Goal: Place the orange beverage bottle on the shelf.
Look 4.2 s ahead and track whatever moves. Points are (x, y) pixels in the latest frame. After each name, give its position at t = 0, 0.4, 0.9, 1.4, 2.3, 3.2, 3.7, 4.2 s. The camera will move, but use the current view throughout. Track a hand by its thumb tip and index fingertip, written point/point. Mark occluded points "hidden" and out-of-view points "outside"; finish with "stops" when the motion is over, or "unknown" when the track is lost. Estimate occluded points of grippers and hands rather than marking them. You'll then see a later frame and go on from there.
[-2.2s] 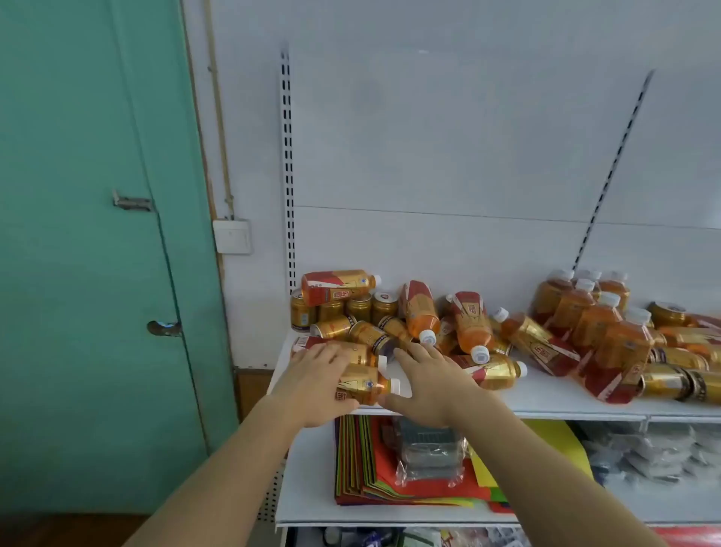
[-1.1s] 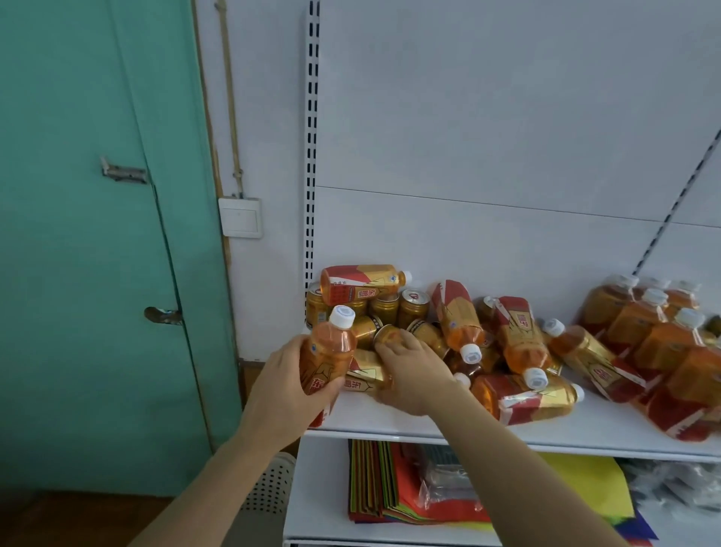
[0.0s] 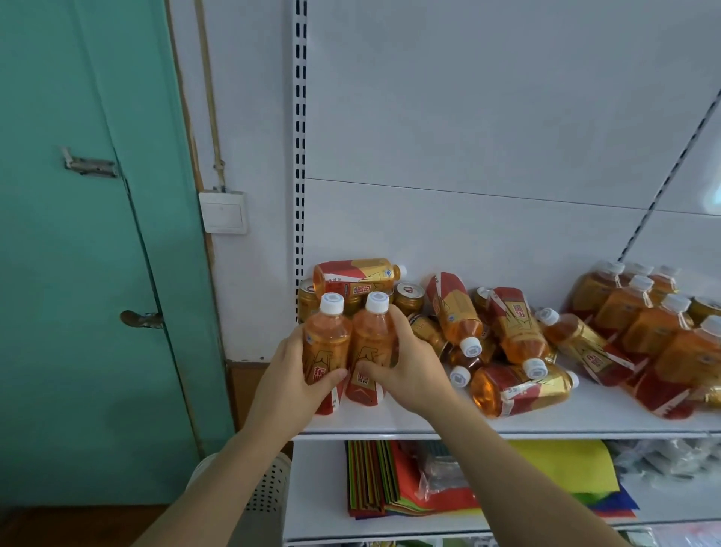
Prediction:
orange beverage bottle: (326, 352) (394, 349) outside outside outside outside stops
orange beverage bottle: (372, 348) (448, 369) outside outside outside outside outside outside
left hand: (349, 372)/(319, 326) (414, 370)/(371, 307) outside/(698, 379) outside outside outside outside outside
right hand: (361, 366)/(383, 303) (431, 384)/(472, 316) outside outside outside outside outside outside

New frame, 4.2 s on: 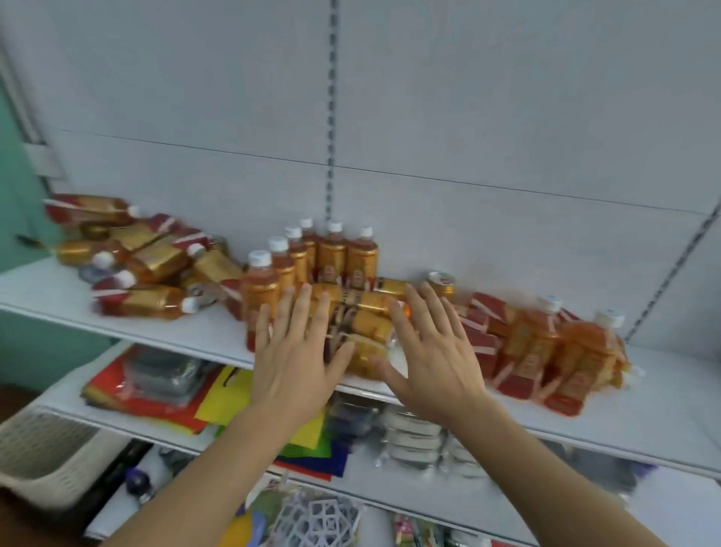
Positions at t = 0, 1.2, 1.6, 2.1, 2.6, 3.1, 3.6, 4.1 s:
orange beverage bottle: (169, 255) (169, 255) (171, 254) (157, 239) (100, 225) (134, 310) (365, 445) (594, 438)
orange beverage bottle: (218, 274) (218, 274) (214, 273) (189, 248) (140, 242) (165, 335) (448, 512) (680, 500)
left hand: (351, 340)/(324, 296) (142, 266)/(130, 238) (172, 273)/(160, 242) (155, 248)/(156, 215) (103, 215)/(113, 182) (146, 306)/(170, 248) (392, 459)/(432, 350) (646, 460)/(654, 364)
right hand: (373, 353)/(394, 299) (175, 271)/(196, 235) (208, 290)/(234, 253) (181, 259)/(218, 230) (133, 249)/(189, 212) (150, 338)/(220, 297) (411, 497)/(524, 471) (635, 487)/outside

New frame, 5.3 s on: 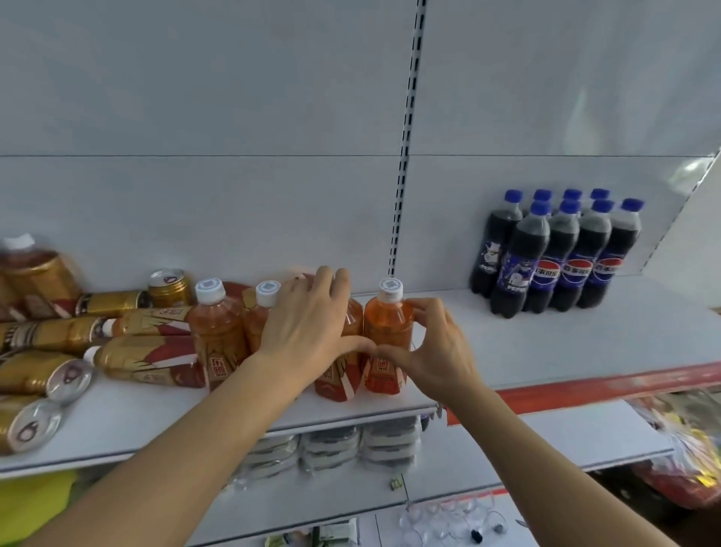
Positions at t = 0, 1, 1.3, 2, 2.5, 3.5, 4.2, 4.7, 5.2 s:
left hand: (378, 342)/(342, 272) (338, 316)/(305, 251) (152, 348)/(124, 287) outside outside outside outside outside outside
right hand: (369, 352)/(406, 306) (353, 320)/(381, 268) (191, 374)/(225, 308) outside outside outside outside outside outside

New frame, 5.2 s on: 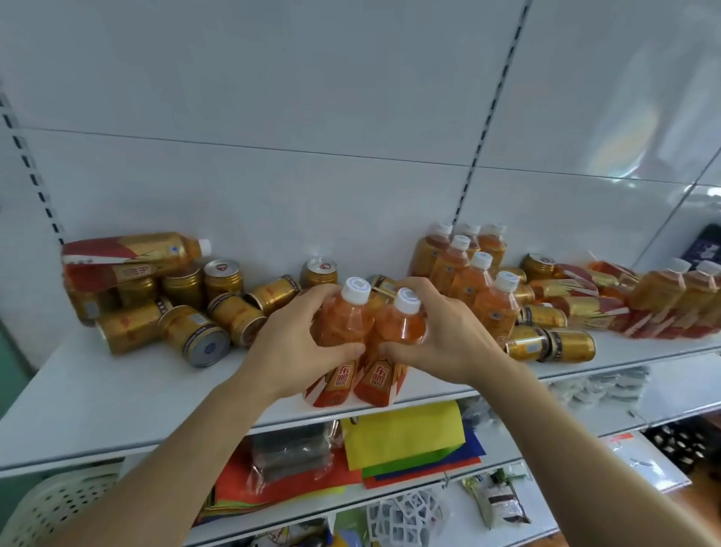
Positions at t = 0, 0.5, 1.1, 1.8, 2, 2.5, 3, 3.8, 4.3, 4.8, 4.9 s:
orange beverage bottle: (339, 342) (644, 375) outside outside outside outside (696, 247) (714, 244) (714, 244) hidden hidden
orange beverage bottle: (390, 347) (699, 400) outside outside outside outside outside outside outside hidden hidden
left hand: (364, 351)/(348, 293) (660, 372)/(621, 301) outside outside outside outside (675, 258)/(664, 233) (682, 239)/(654, 212) (702, 235)/(674, 202) (660, 301)/(612, 270) (628, 319)/(576, 290)
right hand: (380, 351)/(395, 293) (656, 385)/(693, 322) outside outside outside outside (701, 273)/(702, 244) (715, 253)/(701, 227) outside (711, 330)/(640, 282) (668, 348)/(601, 298)

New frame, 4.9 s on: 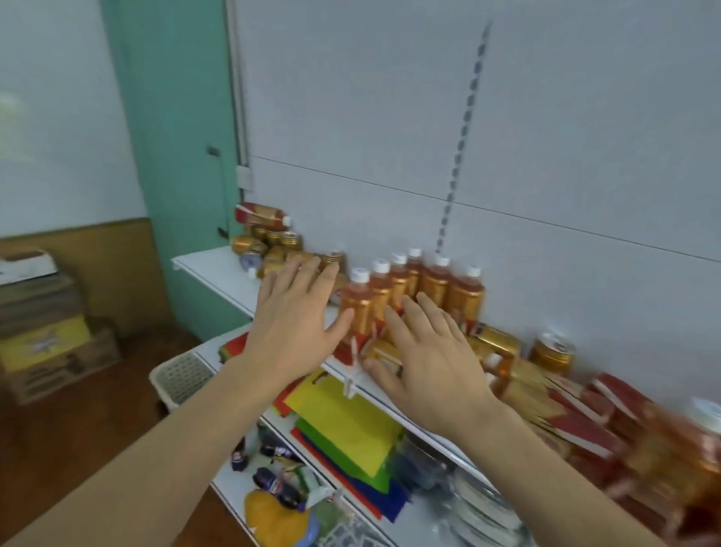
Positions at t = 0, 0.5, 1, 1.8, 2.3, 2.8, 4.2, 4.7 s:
orange beverage bottle: (261, 215) (261, 215) (261, 215) (263, 219) (258, 209) (237, 206) (236, 258) (314, 374)
orange beverage bottle: (282, 275) (282, 275) (282, 275) (286, 287) (297, 296) (281, 268) (262, 289) (345, 453)
left hand: (351, 310)/(332, 269) (249, 274)/(236, 244) (219, 240)/(217, 222) (261, 237)/(270, 212) (259, 223)/(260, 201) (239, 220)/(241, 197) (232, 275)/(257, 250) (308, 397)/(353, 361)
right hand: (367, 356)/(388, 309) (256, 296)/(274, 262) (235, 264)/(255, 242) (263, 247)/(284, 233) (277, 295)/(284, 264) (250, 268)/(271, 248) (237, 278)/(274, 272) (317, 426)/(386, 446)

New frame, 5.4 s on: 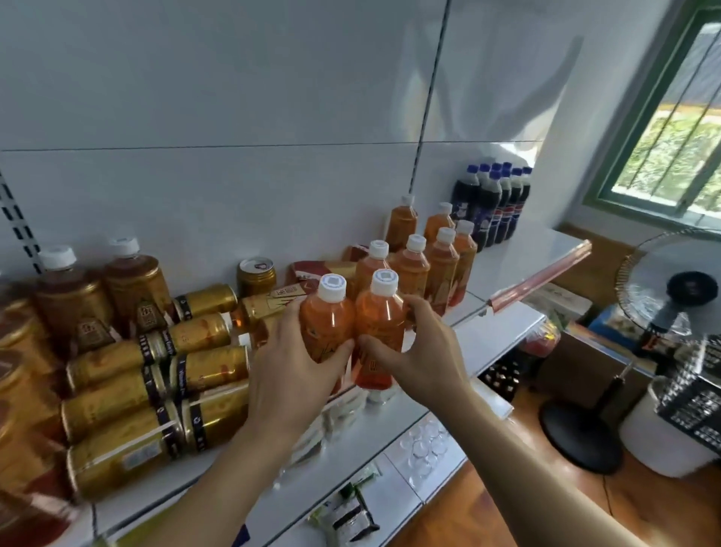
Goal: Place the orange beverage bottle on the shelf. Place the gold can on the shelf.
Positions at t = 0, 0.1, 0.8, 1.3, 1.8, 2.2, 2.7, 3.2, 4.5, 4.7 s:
orange beverage bottle: (327, 332) (319, 327) (306, 327) (307, 328) (307, 328) (307, 328) (307, 328) (307, 328) hidden hidden
orange beverage bottle: (379, 329) (369, 321) (346, 317) (353, 319) (353, 319) (353, 319) (353, 319) (353, 319) hidden hidden
gold can: (124, 448) (124, 448) (124, 448) (124, 448) (124, 448) (140, 445) (150, 445) outside hidden hidden
gold can: (217, 414) (217, 414) (217, 414) (217, 414) (217, 414) (229, 407) (239, 401) (121, 513) hidden hidden
left hand: (359, 341)/(312, 298) (350, 335)/(303, 298) (327, 351)/(270, 301) (313, 356)/(254, 310) (192, 452)/(129, 398) (150, 459)/(143, 385) (177, 455)/(152, 390) outside unknown
right hand: (359, 338)/(395, 299) (351, 331)/(382, 295) (345, 357)/(365, 295) (354, 346)/(378, 291) (237, 446)/(240, 371) (257, 427)/(237, 371) (253, 427)/(238, 358) outside/(116, 429) unknown

